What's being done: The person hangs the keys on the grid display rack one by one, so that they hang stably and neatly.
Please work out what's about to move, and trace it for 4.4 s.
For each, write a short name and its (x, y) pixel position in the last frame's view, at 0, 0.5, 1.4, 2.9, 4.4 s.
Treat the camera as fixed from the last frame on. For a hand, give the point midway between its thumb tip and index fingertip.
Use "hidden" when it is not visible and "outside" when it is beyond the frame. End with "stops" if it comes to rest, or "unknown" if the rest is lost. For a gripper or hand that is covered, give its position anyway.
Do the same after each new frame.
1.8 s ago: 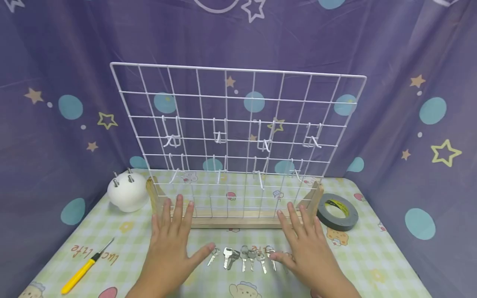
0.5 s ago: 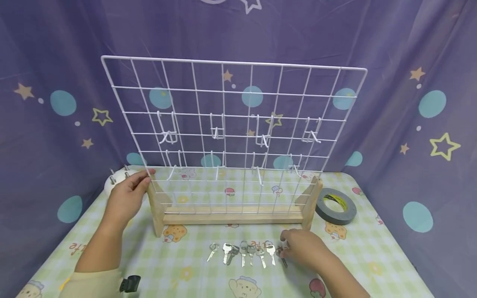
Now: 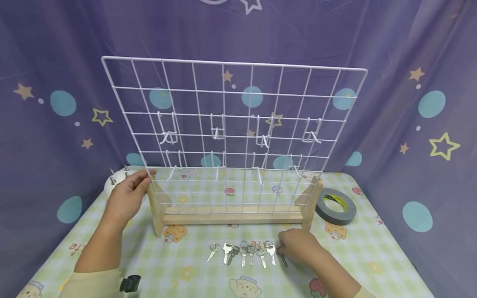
small silver key with ring: (282, 257) (284, 261) hidden (298, 188) (292, 174)
right hand: (275, 252) (272, 253) (276, 236) (296, 176) (292, 170)

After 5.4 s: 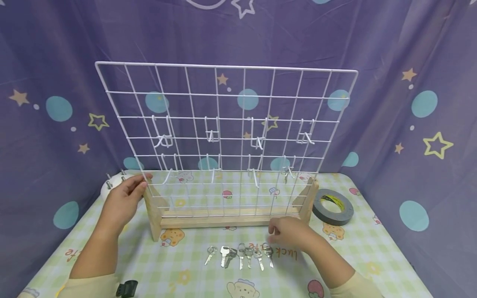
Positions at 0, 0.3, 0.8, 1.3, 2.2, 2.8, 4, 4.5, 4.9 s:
round-headed silver key with ring: (269, 255) (269, 255) (270, 258) (263, 236) (262, 211) (258, 201) (251, 180) stops
right hand: (264, 237) (262, 246) (264, 249) (259, 233) (257, 199) (254, 188) (251, 177) (252, 175) (251, 195)

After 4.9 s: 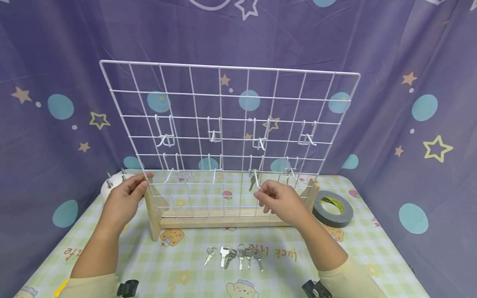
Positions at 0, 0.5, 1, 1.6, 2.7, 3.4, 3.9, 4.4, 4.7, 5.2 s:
silver key with ring: (259, 259) (259, 259) (259, 260) (249, 236) (219, 211) (213, 193) (212, 190) (208, 183) (210, 180) (215, 181)
right hand: (252, 196) (250, 244) (250, 251) (244, 231) (215, 199) (210, 183) (211, 182) stops

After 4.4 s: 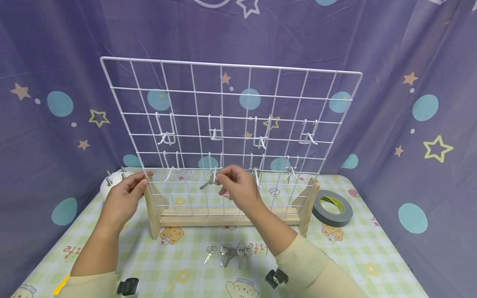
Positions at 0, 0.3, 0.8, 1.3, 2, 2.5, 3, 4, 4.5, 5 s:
silver key with ring: (249, 256) (249, 256) (249, 256) (249, 256) (249, 256) (249, 256) (248, 259) (253, 251) (253, 240) (245, 240)
right hand: (212, 176) (212, 175) (211, 178) (211, 178) (226, 223) (241, 253) (242, 255) (252, 248) (249, 240) (241, 239)

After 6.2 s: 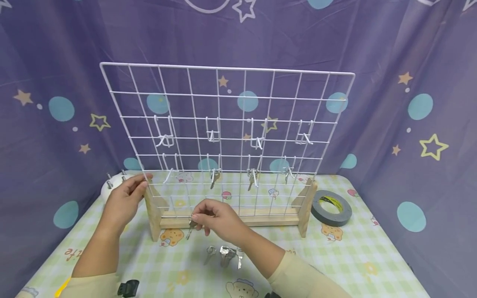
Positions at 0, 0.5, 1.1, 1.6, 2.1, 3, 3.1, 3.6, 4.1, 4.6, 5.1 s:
silver key with ring: (191, 228) (173, 209) (164, 195) (167, 189) (172, 182) stops
right hand: (187, 217) (168, 199) (159, 183) (163, 181) (165, 177) (204, 216) (212, 221) (233, 246) (235, 252) (234, 253) (236, 248)

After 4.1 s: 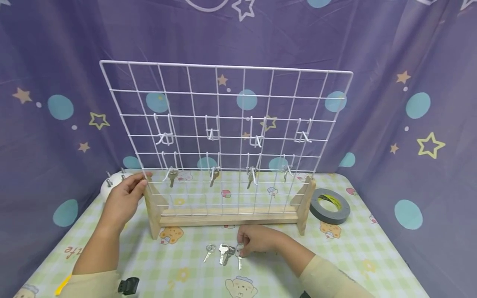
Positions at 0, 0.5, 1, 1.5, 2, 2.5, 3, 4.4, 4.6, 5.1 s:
slim silver key with large ring: (239, 257) (238, 257) (238, 250) (241, 250) (243, 249) (244, 249) (243, 248) (272, 218) (281, 211) (306, 204)
right hand: (234, 250) (233, 251) (235, 245) (238, 244) (239, 242) (239, 241) (238, 241) (266, 210) (275, 205) (299, 196)

